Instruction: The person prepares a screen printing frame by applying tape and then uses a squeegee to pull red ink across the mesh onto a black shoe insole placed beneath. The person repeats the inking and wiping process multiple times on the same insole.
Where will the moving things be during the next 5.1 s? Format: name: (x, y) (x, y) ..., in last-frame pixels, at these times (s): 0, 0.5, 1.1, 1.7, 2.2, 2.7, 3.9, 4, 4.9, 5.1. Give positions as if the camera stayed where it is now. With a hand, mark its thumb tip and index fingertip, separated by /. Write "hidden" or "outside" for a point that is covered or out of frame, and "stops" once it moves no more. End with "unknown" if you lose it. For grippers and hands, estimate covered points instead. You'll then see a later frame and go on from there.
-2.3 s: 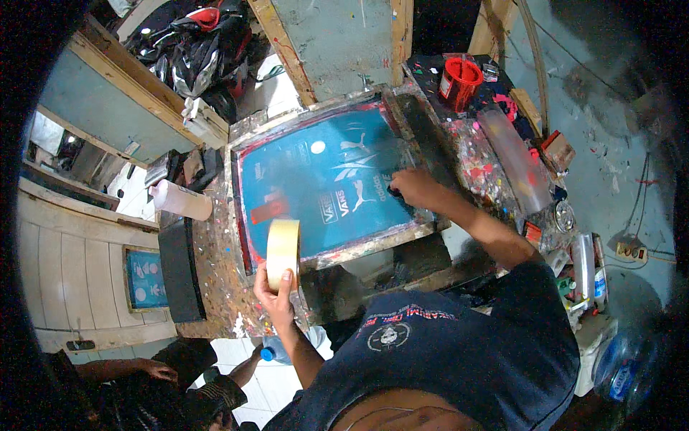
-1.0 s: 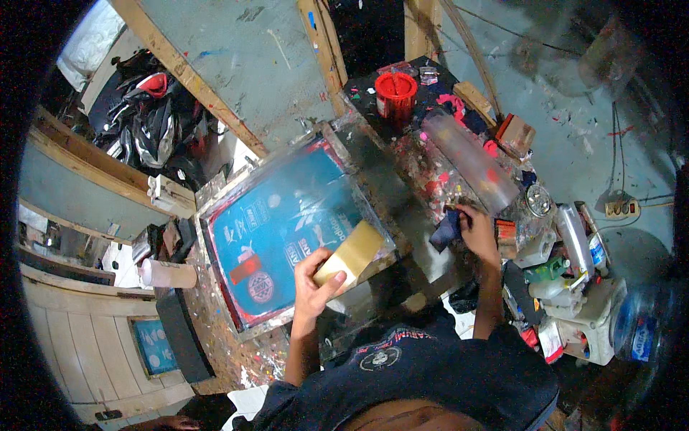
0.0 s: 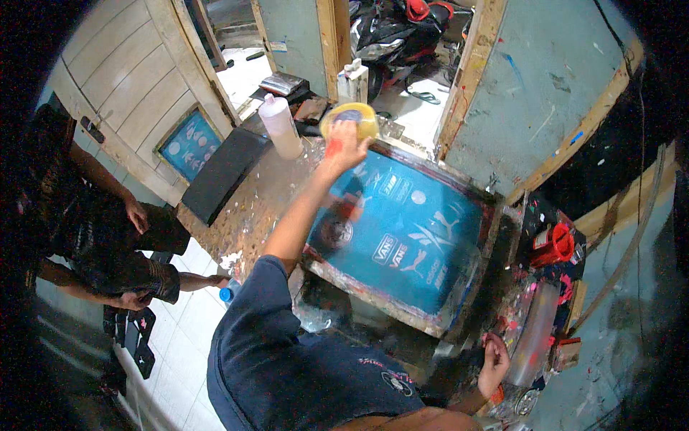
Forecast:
roll of yellowish tape: (350, 123) (310, 108) stops
screen printing frame with blue mesh: (396, 234) (396, 234) (396, 234) (402, 228) (427, 211) (435, 186) (394, 228) stops
curled clear plastic sheet: (532, 334) (532, 334) (532, 334) (535, 332) (492, 339) (466, 314) hidden hidden hidden hidden
left hand: (372, 142)/(359, 125) (330, 121)/(321, 113) (333, 127)/(320, 102) (334, 288)/(335, 254) (346, 211)/(335, 176) (408, 242)/(409, 220) (363, 343)/(375, 325) (363, 343)/(374, 325) (369, 309)/(377, 278) (369, 307)/(371, 274)
right hand: (490, 345)/(489, 337) (475, 342)/(478, 338) (482, 349)/(499, 345) (574, 294)/(584, 294) (549, 333)/(536, 332) (508, 259)/(537, 225) (424, 335)/(432, 322) (424, 335)/(431, 322) (423, 326)/(436, 316) (444, 324)/(456, 317)

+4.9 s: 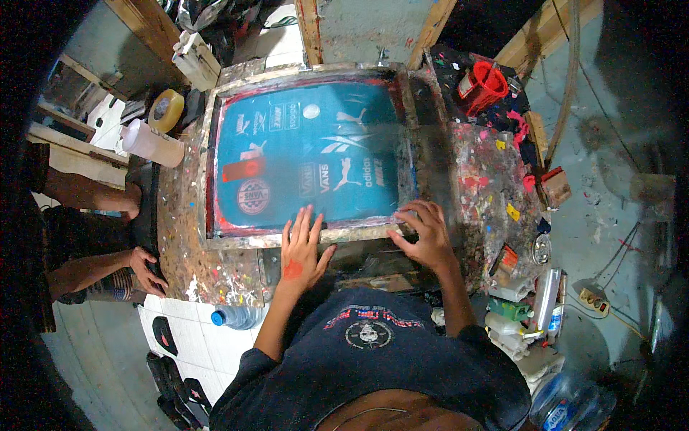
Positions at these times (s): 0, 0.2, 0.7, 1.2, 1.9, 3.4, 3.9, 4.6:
red ink jar: (480, 87) (480, 87) (480, 87) (480, 87) (470, 101) (323, 121) (327, 124) (349, 115)
ink-covered spoon: hidden hidden (495, 77) (489, 80) (495, 94) (398, 141) (400, 148) (375, 115)
left hand: (333, 245)/(319, 213) (332, 244)/(312, 213) (348, 246)/(333, 208) (426, 173)/(421, 132) (477, 130)/(473, 76) (340, 145)/(322, 97) (343, 145)/(329, 98) (350, 146)/(347, 87)
right hand: (393, 231)/(399, 215) (412, 217)/(419, 204) (496, 70)/(505, 68) (490, 79)/(497, 80) (504, 103)/(511, 98) (437, 144)/(435, 149) (420, 157)/(422, 150) (385, 118)/(390, 115)

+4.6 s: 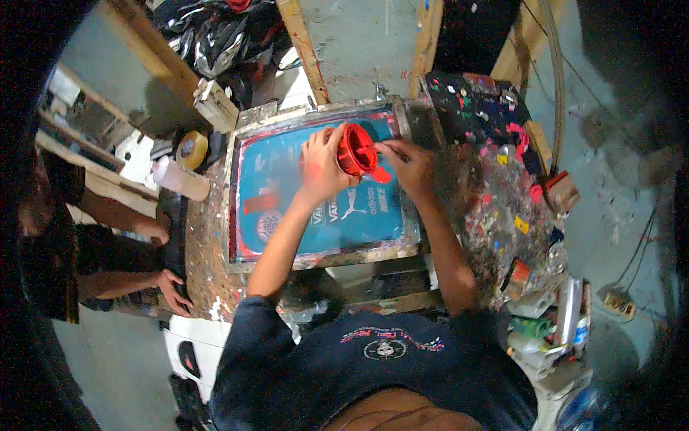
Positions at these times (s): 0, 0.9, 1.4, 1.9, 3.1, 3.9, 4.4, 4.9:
red ink jar: (349, 150) (459, 89) stops
small wooden squeegee: (517, 275) (517, 283) (516, 257) (488, 231) (381, 163) (375, 169) (380, 236) (380, 213)
left hand: (353, 178)/(344, 125) (475, 108)/(452, 73) (437, 158)/(423, 119) (402, 257)/(403, 243) (420, 251)/(427, 235) (321, 274)/(306, 255) (319, 270)/(306, 251) (323, 275)/(306, 254)
right hand: (378, 149)/(384, 146) (502, 293)/(526, 292) (523, 268)/(520, 255) (493, 236)/(492, 229) (393, 158)/(390, 141) (388, 169)/(380, 156) (405, 243)/(389, 230) (402, 220)/(389, 208)

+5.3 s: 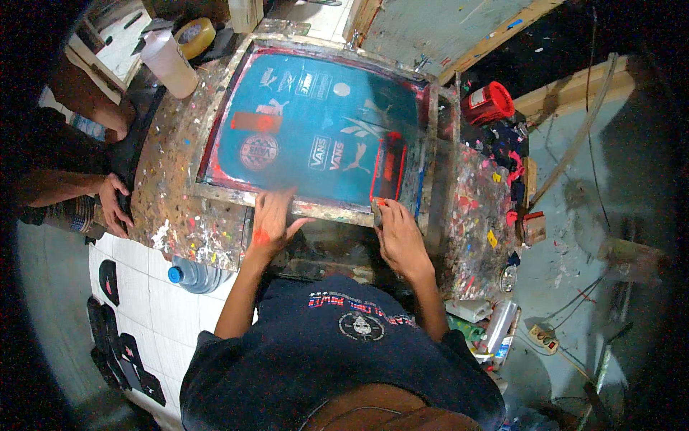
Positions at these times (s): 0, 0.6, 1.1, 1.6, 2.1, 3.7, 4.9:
screen printing frame with blue mesh: (320, 129) (314, 63) (336, 13) (350, 16) (353, 6) (364, 7) (332, 12)
curled clear plastic sheet: hidden (422, 199) (387, 197) (394, 183) (392, 183) (392, 183) (411, 183)
black insole sheet with Nike logo: hidden hidden hidden hidden hidden (228, 175) (350, 191)
left hand: (308, 220)/(294, 190) (423, 219)/(434, 200) (353, 214)/(356, 162) (368, 204)/(372, 160) (284, 149)/(260, 126) (194, 179)/(190, 184) (401, 232)/(409, 200)
right hand: (382, 225)/(382, 203) (445, 133)/(466, 75) (473, 38)/(494, 5) (477, 26)/outside (487, 15)/outside (493, 19)/outside outside

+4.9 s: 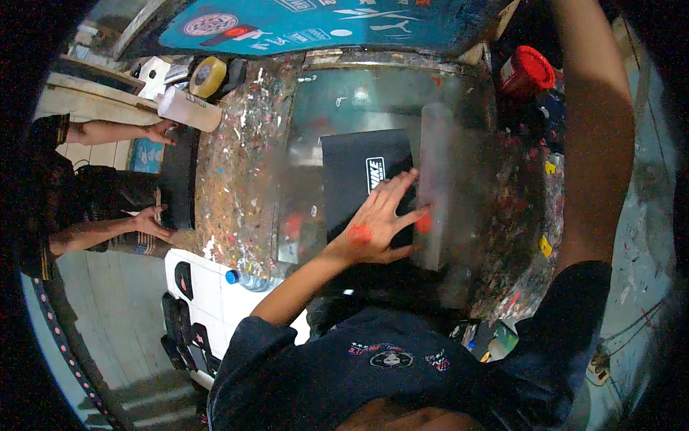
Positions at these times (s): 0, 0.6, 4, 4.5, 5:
screen printing frame with blue mesh: (307, 22) (293, 32) hidden hidden hidden
curled clear plastic sheet: (433, 185) (441, 191) (418, 191) (425, 182) (432, 171)
black insole sheet with Nike logo: (369, 199) (369, 199) (399, 202) (387, 232) (374, 262)
left hand: (419, 244)/(424, 207) (443, 256)/(462, 226) (371, 208)/(382, 157) unknown

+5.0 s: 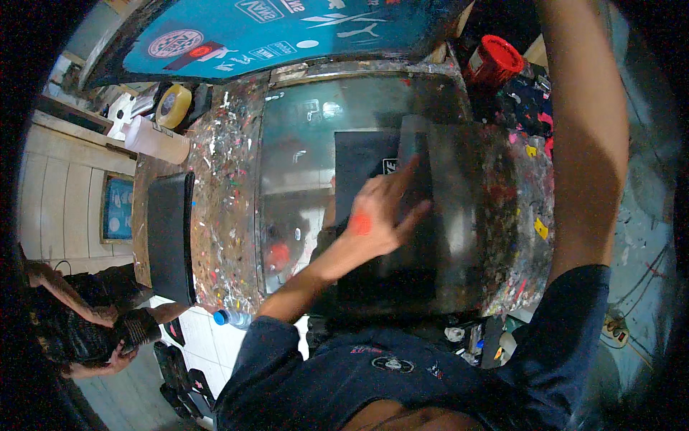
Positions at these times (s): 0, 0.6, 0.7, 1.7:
curled clear plastic sheet: (418, 172) (547, 199) stops
left hand: (418, 211)/(410, 165) (326, 257)/(304, 218) (328, 258)/(306, 222) (324, 260)/(296, 231)

